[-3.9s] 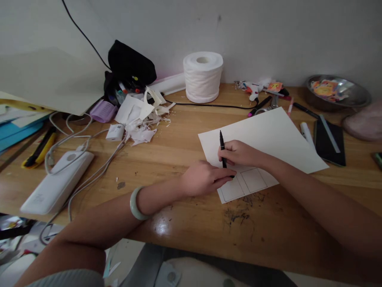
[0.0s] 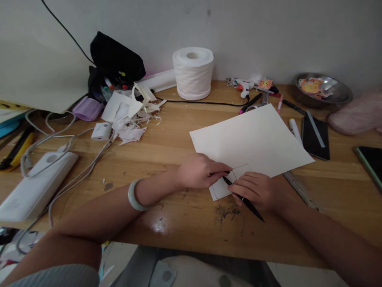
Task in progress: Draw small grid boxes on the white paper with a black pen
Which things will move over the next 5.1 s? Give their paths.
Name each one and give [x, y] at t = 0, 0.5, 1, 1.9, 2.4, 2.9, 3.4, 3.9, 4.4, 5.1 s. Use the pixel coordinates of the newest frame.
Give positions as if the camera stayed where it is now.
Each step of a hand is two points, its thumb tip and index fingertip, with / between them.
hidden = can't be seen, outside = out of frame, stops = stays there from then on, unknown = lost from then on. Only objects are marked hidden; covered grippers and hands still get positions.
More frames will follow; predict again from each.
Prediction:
black dual-tip pen: [242, 198] [245, 197] [254, 167] [253, 168] [253, 148] [222, 144] [221, 145] [222, 145] [249, 153] [247, 155]
right hand: [234, 193]/[228, 191] [237, 191]/[233, 191] [245, 170]/[239, 171] [244, 171]/[238, 173] [247, 145]/[243, 154] [218, 148]/[219, 156] [217, 150]/[218, 156] [218, 150]/[221, 156] [244, 150]/[242, 158] [243, 152]/[241, 159]

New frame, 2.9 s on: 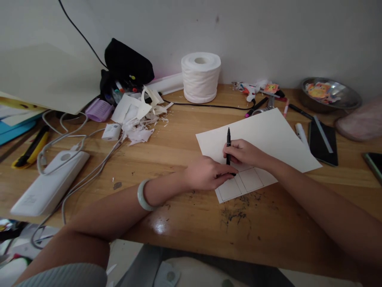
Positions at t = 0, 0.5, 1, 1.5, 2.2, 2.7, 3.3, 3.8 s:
black dual-tip pen: [229, 147] [227, 148] [229, 148] [255, 157] [254, 158] [260, 161] [256, 191] [262, 178]
right hand: [224, 151]/[226, 159] [224, 153]/[224, 159] [224, 153]/[227, 159] [250, 154]/[248, 162] [249, 156]/[247, 162] [254, 160]/[251, 167] [247, 188]/[240, 191] [251, 178]/[246, 179]

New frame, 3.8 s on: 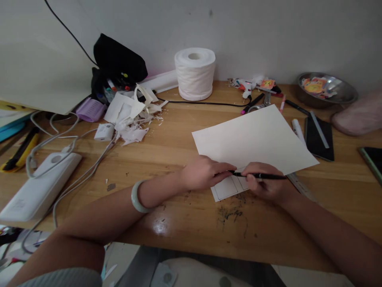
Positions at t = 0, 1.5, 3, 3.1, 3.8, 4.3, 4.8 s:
black dual-tip pen: [258, 175] [224, 145] [265, 160] [265, 162] [260, 165] [260, 166] [259, 168]
small black pen cap: [230, 171] [232, 171] [219, 176] [219, 178] [216, 180] stops
left hand: [230, 174]/[234, 169] [230, 174]/[234, 171] [216, 177]/[219, 171] [217, 179]/[221, 173] [215, 181]/[220, 177] [216, 183]/[221, 179] [214, 183]/[222, 181]
right hand: [248, 176]/[242, 177] [221, 150]/[221, 157] [259, 157]/[254, 165] [257, 159]/[253, 166] [253, 164]/[249, 171] [251, 165]/[248, 173] [250, 168]/[246, 175]

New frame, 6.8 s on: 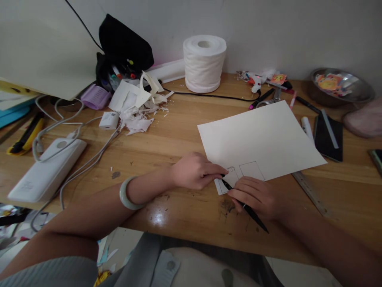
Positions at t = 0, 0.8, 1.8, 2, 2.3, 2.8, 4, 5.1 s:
black dual-tip pen: [244, 204] [248, 196] [253, 167] [253, 167] [256, 162] [219, 145] [214, 147] [258, 156]
right hand: [234, 198]/[228, 197] [238, 192]/[231, 191] [242, 170]/[235, 171] [242, 170]/[236, 171] [248, 163]/[241, 166] [214, 150]/[218, 158] [211, 153]/[219, 159] [253, 154]/[250, 160]

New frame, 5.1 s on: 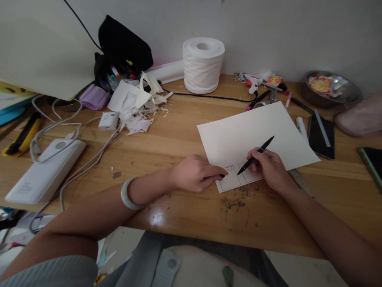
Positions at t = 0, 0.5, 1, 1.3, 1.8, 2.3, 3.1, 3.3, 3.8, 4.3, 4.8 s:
black dual-tip pen: [256, 155] [256, 155] [256, 155] [255, 155] [255, 156] [254, 204] [241, 207] [242, 206] [253, 169] [254, 163] [222, 147]
right hand: [251, 152]/[248, 159] [252, 152]/[248, 159] [251, 152]/[248, 159] [251, 152]/[248, 159] [250, 152]/[247, 159] [241, 200]/[236, 200] [232, 198]/[228, 199] [233, 199]/[229, 199] [244, 171]/[238, 174] [247, 162]/[241, 167] [216, 152]/[218, 161]

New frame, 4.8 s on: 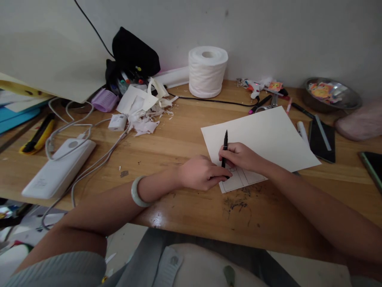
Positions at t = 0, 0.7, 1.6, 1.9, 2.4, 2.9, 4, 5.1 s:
black dual-tip pen: [225, 149] [218, 149] [221, 150] [245, 148] [266, 157] [264, 161] [257, 206] [248, 205]
right hand: [219, 153]/[221, 162] [215, 156]/[218, 164] [218, 156]/[223, 164] [240, 147]/[239, 154] [260, 154]/[256, 161] [257, 160]/[253, 168] [243, 202]/[237, 202] [237, 199]/[234, 198]

